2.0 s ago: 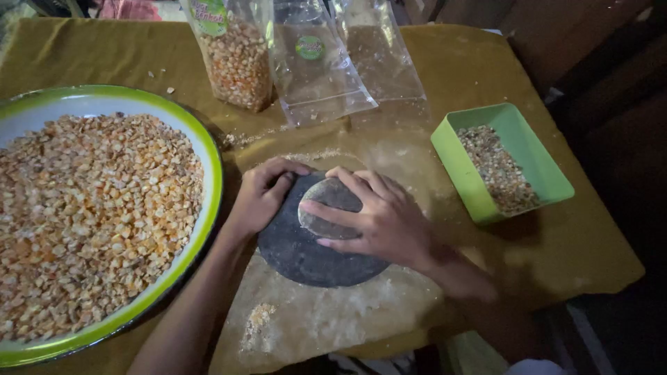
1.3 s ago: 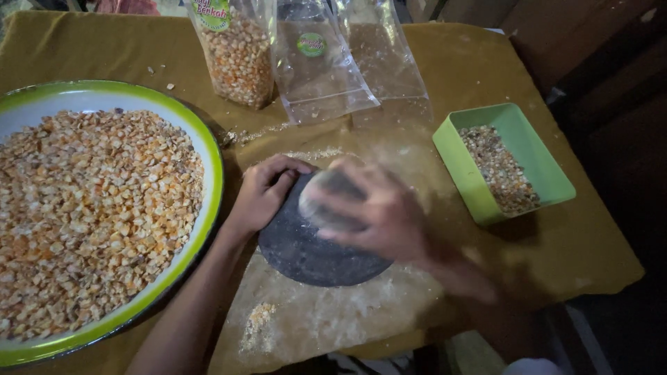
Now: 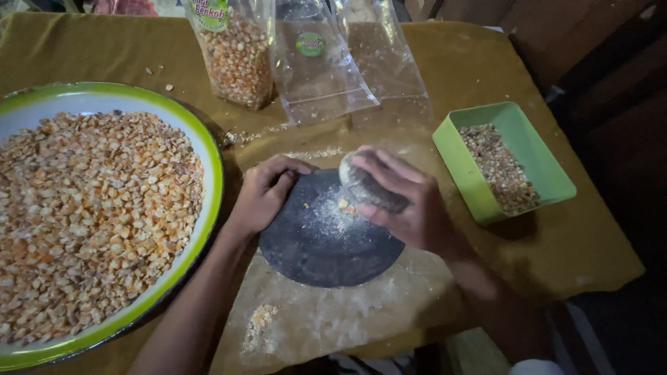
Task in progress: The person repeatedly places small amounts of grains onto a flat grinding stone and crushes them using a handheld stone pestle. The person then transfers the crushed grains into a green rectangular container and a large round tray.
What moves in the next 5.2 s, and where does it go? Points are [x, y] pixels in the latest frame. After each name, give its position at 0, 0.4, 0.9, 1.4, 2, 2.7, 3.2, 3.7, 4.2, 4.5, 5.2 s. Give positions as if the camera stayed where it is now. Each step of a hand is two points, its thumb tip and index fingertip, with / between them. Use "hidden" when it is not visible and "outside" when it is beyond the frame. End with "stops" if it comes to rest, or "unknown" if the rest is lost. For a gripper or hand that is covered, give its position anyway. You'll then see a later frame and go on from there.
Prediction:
oval gray stone pestle: [373, 183] [350, 199] [409, 153] [396, 163] [400, 158] stops
yellow corn kernel: [344, 204] [344, 204] [344, 204] [344, 204] [344, 201] [343, 202] [302, 200] hidden hidden hidden hidden
left hand: [291, 174]/[310, 169] [293, 175]/[310, 172] [345, 204]/[348, 189] [340, 206]/[345, 196] [338, 205]/[339, 192] [336, 206]/[343, 195] [279, 200]/[286, 187] [134, 211]/[139, 202] [269, 169]/[258, 172] [431, 185]/[422, 180] [474, 175]/[471, 172]
right hand: [352, 215]/[347, 165] [337, 228]/[326, 191] [412, 128]/[408, 124] [396, 144]/[400, 139] [351, 204]/[349, 197] [350, 207]/[351, 203] [302, 203]/[303, 194] [151, 210]/[146, 199] [296, 194]/[289, 185] [490, 178]/[487, 164] [509, 193]/[496, 181]

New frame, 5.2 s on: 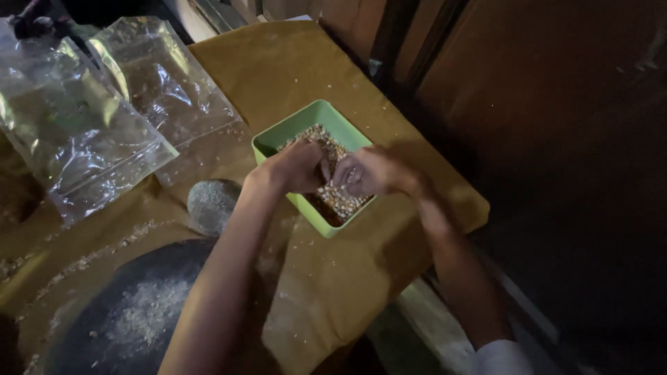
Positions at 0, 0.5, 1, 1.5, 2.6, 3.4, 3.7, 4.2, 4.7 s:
oval gray stone pestle: [216, 206] [216, 206] [216, 206] [216, 206] [216, 206] [216, 206] [216, 206] [230, 207] [222, 213]
left hand: [321, 181]/[320, 176] [317, 189]/[311, 191] [330, 185]/[332, 184] [336, 195]/[329, 179] [142, 319]/[145, 311] [145, 325]/[143, 319] [143, 326]/[140, 318] [99, 308]/[107, 279] [100, 304]/[109, 276]
right hand: [349, 192]/[337, 183] [332, 208]/[330, 197] [338, 171]/[336, 165] [340, 162]/[339, 157] [169, 294]/[162, 292] [156, 313]/[158, 307] [157, 296]/[159, 292] [202, 220]/[239, 181] [201, 226]/[202, 204]

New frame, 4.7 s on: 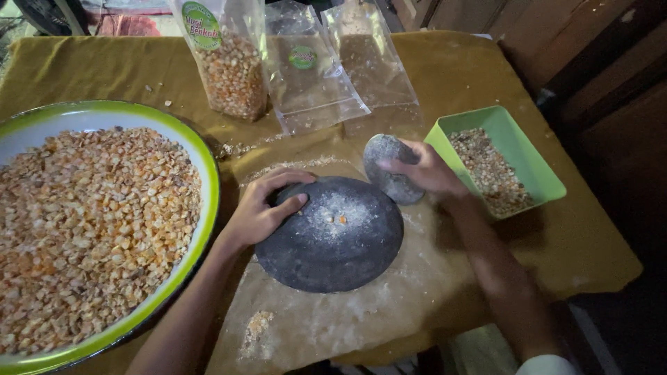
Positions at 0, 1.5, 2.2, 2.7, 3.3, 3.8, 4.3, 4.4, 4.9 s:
oval gray stone pestle: [393, 169] [317, 211] [334, 207] [335, 203] [354, 190] [364, 176] [389, 162] stops
left hand: [306, 196]/[314, 180] [294, 187]/[311, 181] [290, 186]/[312, 180] [290, 188]/[312, 178] [288, 188]/[310, 181] [309, 199]/[320, 188] [328, 214]/[334, 208] [328, 215]/[332, 209] [328, 215]/[328, 211]
right hand: [376, 173]/[377, 157] [306, 245]/[293, 207] [325, 234]/[311, 200] [324, 228]/[314, 196] [338, 216]/[333, 170] [339, 188]/[350, 146] [390, 135]/[386, 137] [390, 135]/[387, 137] [359, 183]/[359, 176]

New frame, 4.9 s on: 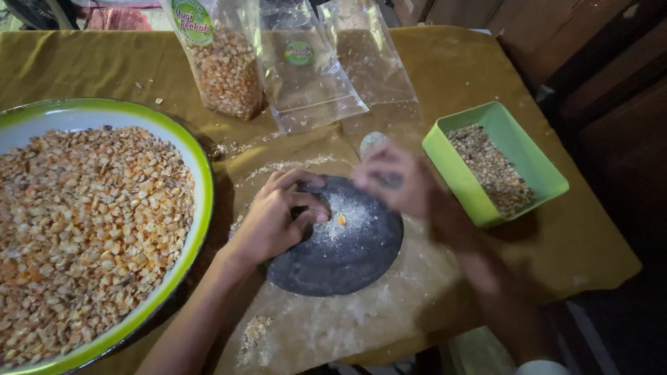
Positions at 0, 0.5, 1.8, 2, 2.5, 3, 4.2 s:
left hand: [326, 217]/[326, 213] [329, 220]/[326, 213] [118, 216]/[114, 217] [216, 198]/[209, 203] [472, 178]/[457, 180] [464, 172]/[460, 171] [490, 174]/[483, 162]
right hand: [358, 184]/[358, 177] [341, 226]/[339, 219] [159, 221]/[152, 215] [251, 220]/[244, 207] [526, 173]/[522, 160] [507, 179]/[498, 176] [506, 177]/[506, 180]

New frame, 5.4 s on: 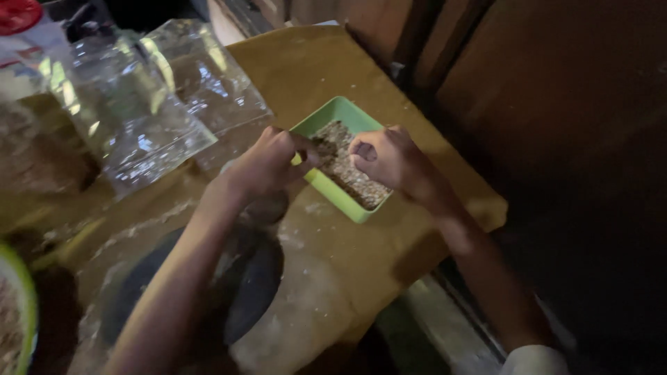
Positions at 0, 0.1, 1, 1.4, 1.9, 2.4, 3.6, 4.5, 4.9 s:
oval gray stone pestle: [261, 200] [261, 200] [261, 200] [261, 200] [254, 187] [258, 188] [168, 274] [170, 271] [174, 275]
left hand: [311, 162]/[313, 161] [282, 191]/[285, 183] [164, 286]/[169, 283] [174, 291]/[177, 280] [143, 269]/[153, 245] [145, 269]/[155, 244] [139, 261]/[144, 235] stops
right hand: [355, 160]/[355, 156] [333, 172]/[331, 168] [184, 277]/[181, 274] [194, 278]/[190, 276] [230, 190]/[263, 153] [244, 176]/[243, 163] [156, 313]/[139, 273] [168, 309]/[144, 276] [173, 311]/[145, 279]

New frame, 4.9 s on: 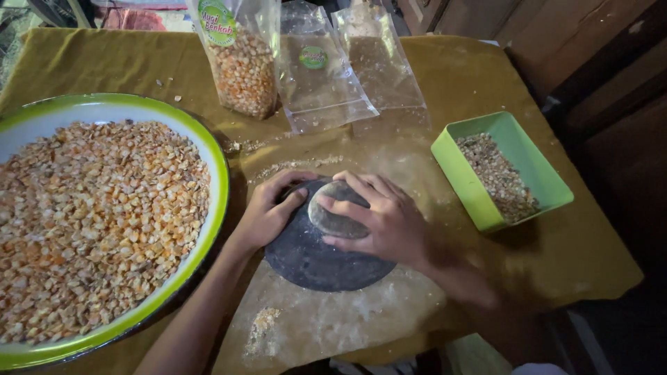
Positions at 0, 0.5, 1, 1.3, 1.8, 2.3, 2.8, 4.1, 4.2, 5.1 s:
oval gray stone pestle: [340, 210] [341, 215] [340, 214] [360, 189] [350, 195] [407, 160] [401, 166] stops
yellow corn kernel: [349, 220] [349, 220] [349, 220] [349, 220] [349, 220] [349, 220] [349, 220] [334, 215] [309, 215] hidden
left hand: [307, 190]/[318, 174] [307, 191]/[320, 176] [308, 190]/[319, 176] [310, 189]/[321, 176] [313, 190]/[322, 185] [323, 218]/[325, 211] [326, 216]/[329, 210] [304, 214]/[311, 206] [283, 220]/[289, 209] [167, 197]/[173, 182]
right hand: [327, 240]/[321, 204] [331, 240]/[326, 213] [330, 240]/[324, 212] [340, 210]/[343, 172] [332, 214]/[327, 175] [415, 129]/[409, 130] [381, 169]/[380, 158] [336, 217]/[333, 206] [312, 221]/[309, 208] [190, 205]/[179, 197]

